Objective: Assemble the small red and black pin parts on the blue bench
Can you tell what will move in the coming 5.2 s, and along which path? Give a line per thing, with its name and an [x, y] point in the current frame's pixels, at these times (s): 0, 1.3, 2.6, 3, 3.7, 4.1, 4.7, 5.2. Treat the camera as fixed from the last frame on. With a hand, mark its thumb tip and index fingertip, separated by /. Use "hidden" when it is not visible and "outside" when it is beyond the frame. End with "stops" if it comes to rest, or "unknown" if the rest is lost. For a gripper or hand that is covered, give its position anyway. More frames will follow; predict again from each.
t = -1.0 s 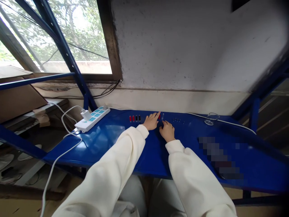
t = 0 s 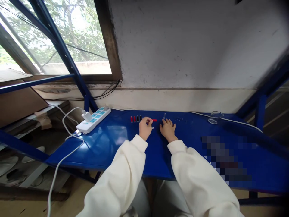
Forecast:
red pin sleeve: [154, 121] [152, 121] [152, 118] [152, 119] [152, 115] [147, 117] [145, 117] [145, 119]
clear bluish pin insert: [164, 115] [157, 118] [155, 121] [155, 121] hidden hidden hidden hidden
left hand: [152, 120]/[153, 120] [150, 122]/[149, 122] [153, 124]/[150, 116] [151, 122]/[153, 120] [151, 114]/[152, 113] [147, 117]/[147, 117] [145, 116]/[145, 116] [147, 115]/[148, 112]
right hand: [162, 125]/[163, 119] [163, 118]/[161, 118] [155, 122]/[156, 121] [155, 123]/[155, 121] [157, 123]/[157, 119] stops

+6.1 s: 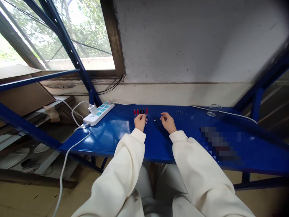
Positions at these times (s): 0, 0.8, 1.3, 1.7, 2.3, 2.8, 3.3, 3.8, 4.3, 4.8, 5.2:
red pin sleeve: [147, 112] [147, 112] [149, 112] [151, 112] [153, 113] [156, 116] [154, 115] [149, 114] [155, 118] [154, 118] [157, 117]
left hand: [145, 114]/[146, 116] [145, 116]/[146, 117] [150, 118]/[146, 106] [149, 114]/[147, 107] [152, 112]/[153, 111] [155, 115]/[156, 115] [153, 114]/[154, 114] [147, 112]/[149, 113] [155, 115]/[155, 116] [153, 115]/[154, 116] [152, 116]/[153, 116]
right hand: [163, 118]/[161, 115] [162, 118]/[160, 115] [161, 118]/[159, 115] [161, 118]/[158, 115] [162, 114]/[160, 116] [161, 115]/[162, 120] [161, 116]/[159, 116] [161, 115]/[159, 118] [157, 118]/[156, 118] [154, 121]/[154, 122] [156, 119]/[157, 120]

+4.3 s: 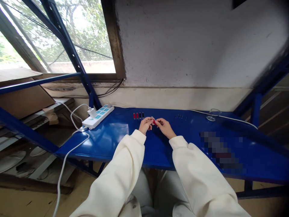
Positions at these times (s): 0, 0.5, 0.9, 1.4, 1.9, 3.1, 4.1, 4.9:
red pin sleeve: [154, 122] [153, 122] [157, 121] [164, 114] stops
clear bluish pin insert: [154, 119] [155, 120] hidden hidden hidden [166, 113] stops
black pin sleeve: [143, 115] [143, 115] [143, 115] [143, 115] [143, 115] hidden [152, 117] [154, 118]
left hand: [154, 119]/[154, 120] [153, 119]/[154, 120] [152, 120]/[153, 120] [154, 124]/[156, 124] [154, 125]/[157, 125] [146, 119]/[142, 111] [149, 116]/[150, 115] [152, 118]/[152, 117]
right hand: [156, 122]/[156, 122] [154, 125]/[154, 126] [156, 123]/[156, 124] [163, 116]/[164, 116] [163, 116]/[164, 116] [164, 118]/[166, 117] [158, 118]/[158, 121] [158, 116]/[159, 123]

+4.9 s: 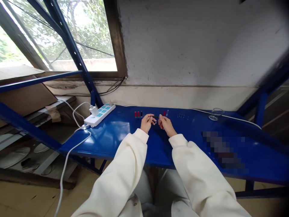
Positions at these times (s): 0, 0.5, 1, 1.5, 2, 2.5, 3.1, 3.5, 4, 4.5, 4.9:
black pin sleeve: [156, 117] [156, 117] [156, 116] [156, 116] [155, 117] [154, 117] [153, 116] [152, 117] [150, 117] [152, 117] [147, 117]
right hand: [160, 115]/[160, 122] [161, 115]/[161, 122] [160, 116]/[160, 121] [160, 116]/[160, 121] [160, 116]/[159, 121] [159, 117]/[158, 120] [159, 118]/[158, 119] [158, 119]/[156, 119] [156, 121]/[156, 121] [156, 122]/[155, 121] [161, 121]/[161, 121]

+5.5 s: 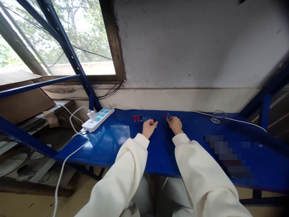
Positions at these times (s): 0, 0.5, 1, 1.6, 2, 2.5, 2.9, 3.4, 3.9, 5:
black pin sleeve: [153, 122] [163, 118] stops
black pin sleeve: [141, 118] [141, 118] [141, 118] [141, 118] [141, 118] [147, 118] [152, 119] [157, 122] [157, 122] [154, 121]
left hand: [158, 122]/[156, 124] [165, 120]/[164, 120] [166, 120]/[164, 121] [165, 121]/[163, 120] [155, 119]/[153, 111] [144, 120]/[141, 114] [149, 118]/[151, 118] [156, 121]/[157, 120] [155, 120]/[156, 121] [153, 119]/[154, 120]
right hand: [168, 120]/[169, 121] [167, 121]/[169, 121] [168, 121]/[169, 121] [168, 121]/[169, 121] [168, 121]/[170, 122] [163, 122]/[165, 125] [162, 119]/[164, 123] [161, 120]/[160, 126] [161, 121]/[159, 126] [159, 123]/[158, 123]

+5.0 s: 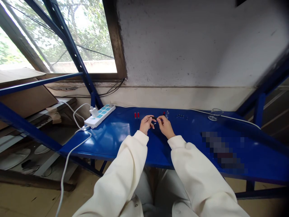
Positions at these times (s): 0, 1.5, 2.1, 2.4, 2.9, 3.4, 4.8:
black pin sleeve: [154, 118] [147, 118] [149, 120] [156, 120] [162, 117] stops
clear bluish pin insert: [157, 119] [157, 118] [168, 118] stops
left hand: [152, 116]/[153, 117] [152, 116]/[149, 117] [155, 118]/[152, 119] [161, 122]/[159, 122] [164, 119]/[163, 119] [164, 120]/[162, 120] [140, 116]/[139, 112]
right hand: [159, 119]/[157, 120] [161, 122]/[160, 121] [168, 120]/[168, 121] [168, 120]/[169, 120] [168, 120]/[168, 121] [167, 121]/[168, 121] [163, 122]/[167, 128]

